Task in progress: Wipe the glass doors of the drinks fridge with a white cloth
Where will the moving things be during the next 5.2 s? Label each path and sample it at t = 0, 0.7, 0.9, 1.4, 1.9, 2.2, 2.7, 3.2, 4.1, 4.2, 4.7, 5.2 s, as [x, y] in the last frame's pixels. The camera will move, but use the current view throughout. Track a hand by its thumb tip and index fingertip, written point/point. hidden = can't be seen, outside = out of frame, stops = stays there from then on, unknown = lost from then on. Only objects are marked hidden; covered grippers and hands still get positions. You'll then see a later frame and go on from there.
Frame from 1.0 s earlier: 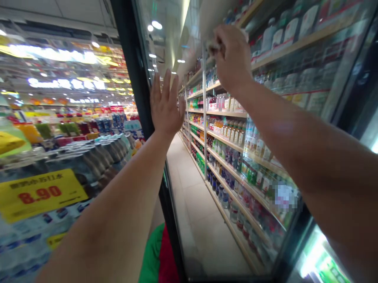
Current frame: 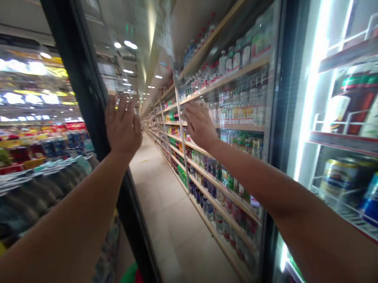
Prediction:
small crumpled white cloth: [188, 111] [213, 102] [209, 117] [227, 99] [253, 97] [252, 122] [216, 132] [191, 136] [179, 142] [176, 145] [185, 158] [200, 164]
black-framed glass fridge door: [189, 138] [185, 142] [183, 144] [183, 145] [188, 147] [191, 150] [191, 148] [191, 148] [183, 146] [183, 144] [184, 146] [187, 145]
left hand: [140, 117]/[137, 95] [141, 119]/[134, 99] [141, 120]/[135, 99] [144, 119]/[136, 101] [145, 121]/[136, 101] [141, 122]/[134, 101] [140, 120]/[132, 102] [140, 121]/[133, 103] [156, 182]/[152, 167] [156, 181]/[151, 167] [157, 179]/[155, 166] [166, 183]/[166, 171]
right hand: [187, 124]/[176, 118] [214, 113]/[206, 105] [213, 114]/[206, 107] [229, 103]/[225, 94] [251, 104]/[249, 96] [249, 124]/[250, 115] [221, 141]/[215, 128] [193, 145]/[186, 131] [184, 152]/[177, 141] [181, 158]/[174, 147] [188, 167]/[182, 159] [200, 171]/[194, 162]

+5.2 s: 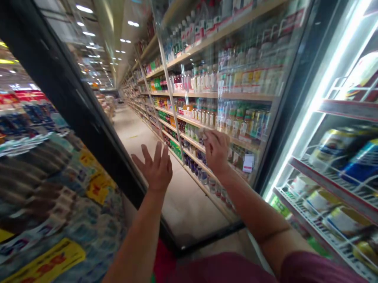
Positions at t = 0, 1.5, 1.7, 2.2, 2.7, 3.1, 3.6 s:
small crumpled white cloth: [205, 135] [248, 133] [228, 159] [239, 153] [236, 145] [188, 139] [177, 122]
black-framed glass fridge door: [189, 114] [194, 125] [196, 125] [190, 124] [187, 119] [188, 114] [194, 117]
left hand: [168, 157]/[167, 144] [184, 164]/[172, 152] [184, 163]/[172, 151] [182, 163]/[171, 150] [182, 163]/[172, 151] [182, 161]/[173, 149] [181, 162]/[175, 149]
right hand: [206, 142]/[198, 133] [244, 138]/[245, 130] [237, 158]/[233, 152] [245, 153]/[242, 147] [237, 146]/[236, 137] [200, 137]/[191, 128] [187, 123]/[175, 116]

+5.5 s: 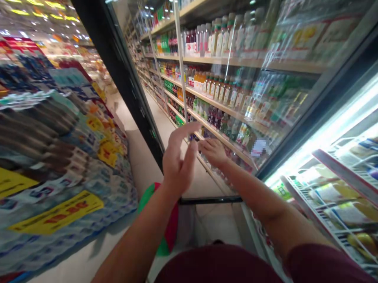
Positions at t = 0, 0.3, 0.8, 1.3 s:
small crumpled white cloth: [201, 145] [222, 110] [212, 125] [219, 118]
black-framed glass fridge door: [219, 94] [211, 94] [211, 102] [216, 103]
right hand: [200, 147]/[195, 144] [226, 115]/[220, 106] [217, 127]/[211, 122] [222, 124]/[218, 117]

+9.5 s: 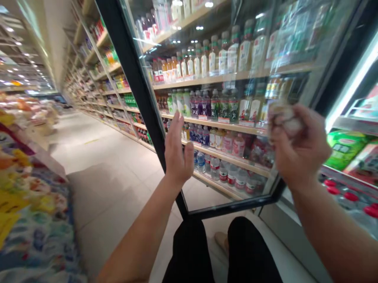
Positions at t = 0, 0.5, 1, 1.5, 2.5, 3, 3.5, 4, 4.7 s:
small crumpled white cloth: hidden [229, 119] [233, 124] [227, 118] [210, 120] [199, 102] [237, 102] [236, 121] [262, 114]
black-framed glass fridge door: [227, 102] [222, 92] [219, 103] [221, 102] [222, 92] [224, 94] [226, 98] [227, 100] [228, 102]
left hand: [192, 146]/[179, 112] [193, 135]/[185, 120] [194, 164]/[191, 155] [195, 164]/[190, 154] [193, 133]/[186, 119] stops

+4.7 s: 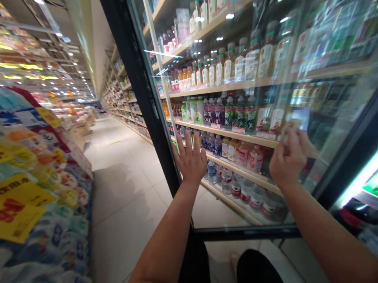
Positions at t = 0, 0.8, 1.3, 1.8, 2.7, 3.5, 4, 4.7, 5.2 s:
small crumpled white cloth: [290, 129] [207, 132] [202, 138] [195, 96] [192, 94] [193, 75] [192, 74] [219, 86] [198, 61]
black-framed glass fridge door: [245, 114] [246, 110] [259, 111] [266, 113] [263, 109] [256, 106] [264, 104] [264, 100] [264, 99]
left hand: [204, 149]/[197, 133] [202, 151]/[200, 137] [208, 153]/[215, 142] [204, 121]/[206, 98] [196, 116]/[208, 95] [194, 107]/[211, 83] [191, 104]/[206, 77] [209, 112]/[230, 94] [193, 97]/[211, 77]
right hand: [283, 142]/[289, 127] [215, 150]/[213, 130] [240, 127]/[252, 101] [240, 131]/[252, 108] [241, 132]/[251, 109] stops

